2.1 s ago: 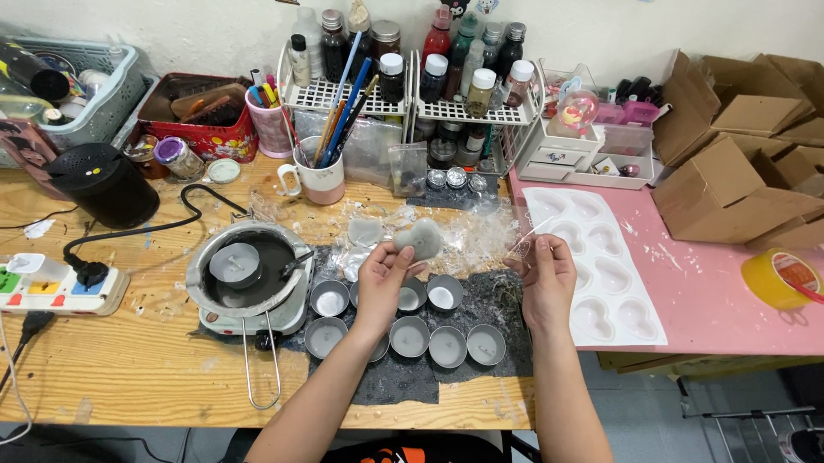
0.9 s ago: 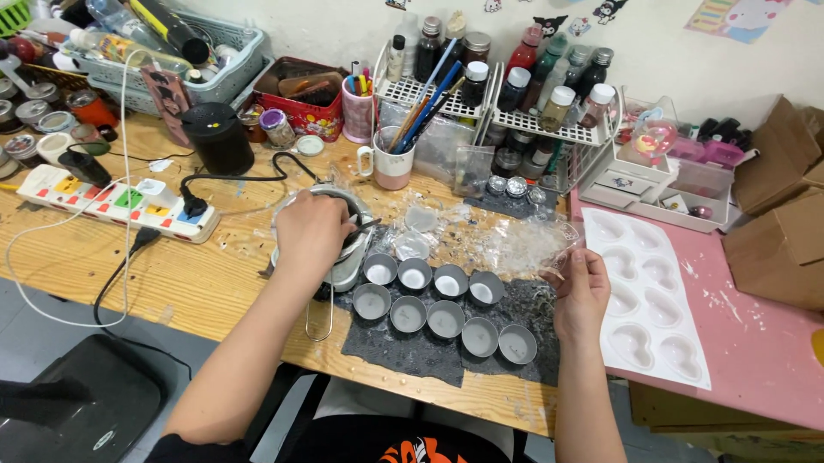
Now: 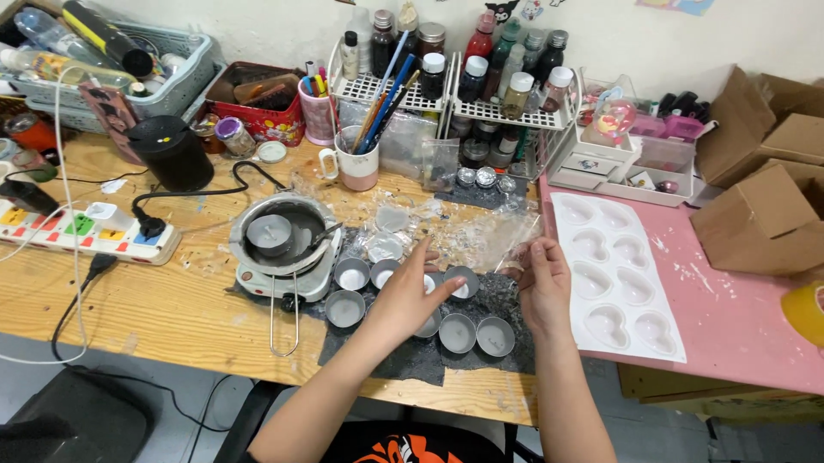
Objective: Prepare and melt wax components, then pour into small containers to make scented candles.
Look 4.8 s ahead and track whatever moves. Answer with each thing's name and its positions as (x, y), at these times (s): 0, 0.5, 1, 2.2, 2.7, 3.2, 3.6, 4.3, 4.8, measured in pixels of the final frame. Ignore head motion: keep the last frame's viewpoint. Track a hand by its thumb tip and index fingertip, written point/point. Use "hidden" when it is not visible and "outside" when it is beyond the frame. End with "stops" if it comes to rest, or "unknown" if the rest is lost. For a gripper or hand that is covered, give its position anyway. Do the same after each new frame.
clear plastic bag: (510, 240) (505, 248) (486, 244) (462, 286) (461, 288) (461, 292) (463, 294) (467, 305) (473, 302)
left hand: (460, 280)/(425, 237) (471, 265)/(476, 248) (461, 264)/(465, 244) (459, 261)/(462, 253) (461, 261)/(462, 254) (454, 255)/(456, 255) (451, 251)/(455, 251) (295, 218)/(291, 217) (299, 240)/(297, 227)
right hand: (539, 247)/(532, 246) (542, 247)/(534, 242) (487, 253)/(520, 217) (481, 269)/(474, 263) (478, 272)/(473, 265) (477, 272)/(471, 264) (476, 271)/(470, 264) (480, 268)/(475, 262) (484, 268)/(479, 262)

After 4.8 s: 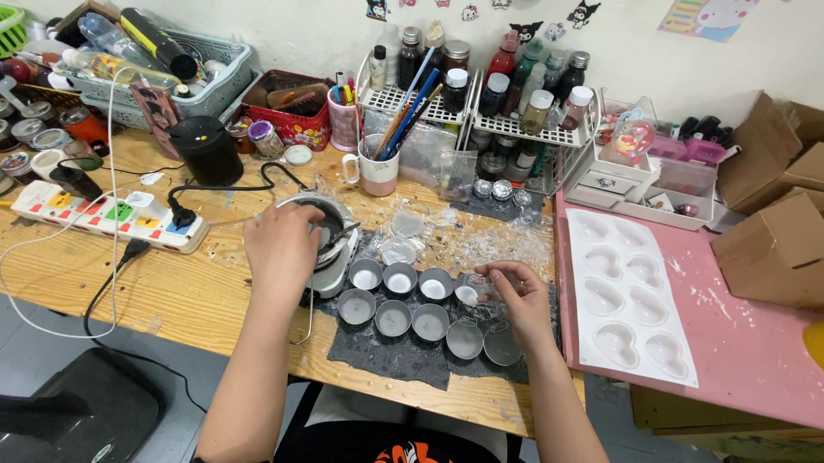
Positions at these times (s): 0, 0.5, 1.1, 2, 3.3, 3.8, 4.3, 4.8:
clear plastic bag: (482, 306) (484, 307) (473, 289) (469, 280) (494, 234) (502, 242) (503, 236) (508, 237)
gray heart-shaped wax piece: (406, 224) (406, 224) (406, 224) (406, 224) (406, 224) (406, 224) (414, 224) (440, 211)
left hand: (319, 233)/(318, 220) (460, 277)/(443, 244) (462, 258)/(471, 255) (461, 257)/(455, 253) (449, 240)/(449, 235) (462, 275)/(457, 266) (439, 265)/(418, 248) (443, 264)/(422, 250)
right hand: (494, 274)/(490, 267) (497, 273)/(492, 263) (507, 273)/(499, 264) (496, 272)/(499, 265) (508, 224)/(523, 207) (490, 237)/(513, 211) (419, 240)/(429, 208) (450, 219)/(457, 215)

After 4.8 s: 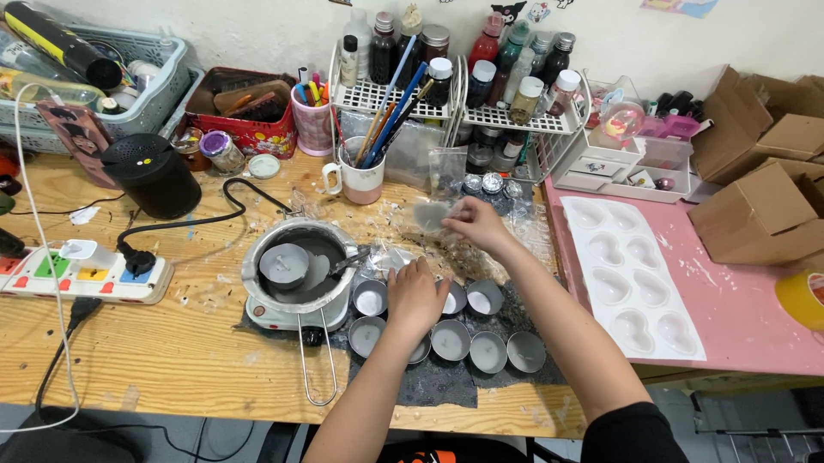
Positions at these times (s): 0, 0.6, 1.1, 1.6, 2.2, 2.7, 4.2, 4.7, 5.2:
gray heart-shaped wax piece: (434, 216) (475, 245) stops
gray heart-shaped wax piece: hidden hidden hidden hidden (403, 258) (408, 260) (437, 240) stops
small round metal cup: (283, 265) (283, 265) (283, 265) (283, 265) (283, 265) (283, 265) (283, 265) (290, 281) (307, 277)
metal spoon: (346, 262) (346, 262) (346, 262) (346, 262) (346, 262) (346, 262) (339, 267) (323, 247) (331, 253)
left hand: (450, 277)/(422, 262) (427, 275)/(410, 259) (429, 278)/(409, 242) (440, 276)/(433, 255) (439, 274)/(434, 264) (424, 295)/(424, 278) (377, 410)/(383, 342) (330, 334)/(357, 325) (339, 331)/(347, 339)
right hand: (446, 224)/(452, 218) (483, 248)/(498, 213) (413, 251)/(413, 247) (417, 245)/(417, 239) (418, 251)/(414, 246) (413, 249)/(414, 246) (355, 258)/(346, 251) (346, 255)/(340, 243) (345, 276)/(338, 264)

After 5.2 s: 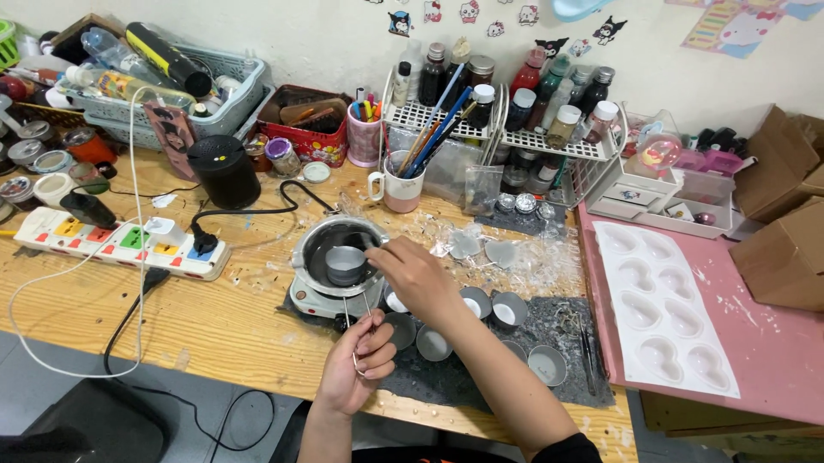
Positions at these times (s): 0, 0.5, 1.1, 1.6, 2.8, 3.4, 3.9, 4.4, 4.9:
small round metal cup: (344, 264) (358, 262) (355, 267) (333, 258) (331, 268) (329, 258) (342, 247) (347, 266) (339, 255)
metal spoon: (367, 244) (364, 259) (362, 260) (351, 261) (353, 271) (349, 260) (355, 249) (358, 259) (356, 259)

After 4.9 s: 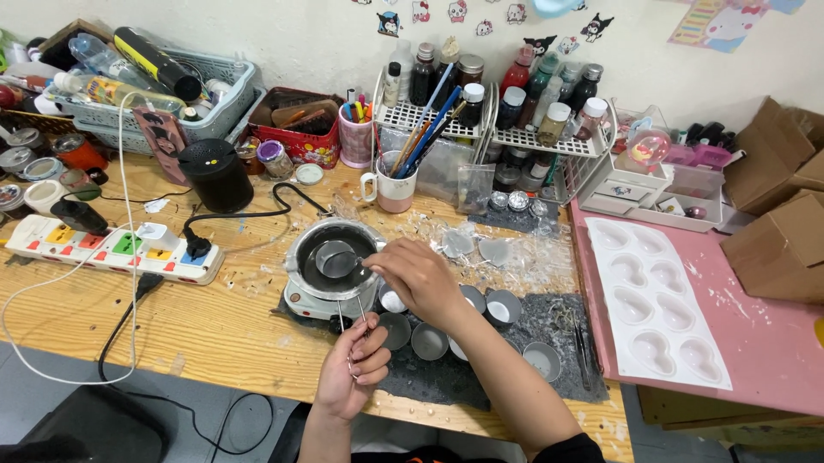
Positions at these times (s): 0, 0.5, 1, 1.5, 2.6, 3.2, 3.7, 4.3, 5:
gray heart-shaped wax piece: hidden hidden hidden hidden (349, 277) (339, 276) (339, 277) (342, 248) (337, 268)
small round metal cup: (335, 258) (331, 261) (343, 258) (339, 275) (355, 253) (355, 254) (348, 248) (355, 268) (357, 252)
metal spoon: (352, 262) (346, 265) (355, 260) (358, 271) (364, 251) (359, 259) (354, 253) (363, 258) (365, 248)

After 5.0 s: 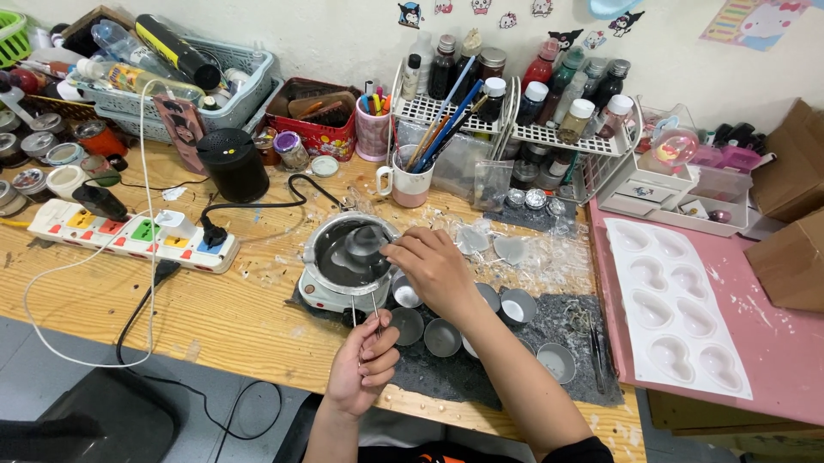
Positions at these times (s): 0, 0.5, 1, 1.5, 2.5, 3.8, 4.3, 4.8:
small round metal cup: (366, 243) (363, 255) (365, 239) (352, 242) (339, 250) (347, 261) (356, 262) (349, 263)
metal spoon: (373, 239) (372, 250) (376, 237) (383, 259) (382, 248) (385, 248) (373, 252) (386, 247)
left hand: (373, 319)/(380, 326) (373, 317)/(381, 325) (374, 318)/(380, 324) (373, 318)/(380, 324) (361, 323)/(346, 325) (362, 323)/(391, 313) stops
right hand: (396, 264)/(387, 250) (391, 256)/(388, 250) (396, 254)/(390, 241) (397, 278)/(396, 267) (399, 249)/(401, 243) (400, 246)/(399, 245) (390, 265)/(387, 256) (400, 254)/(400, 248)

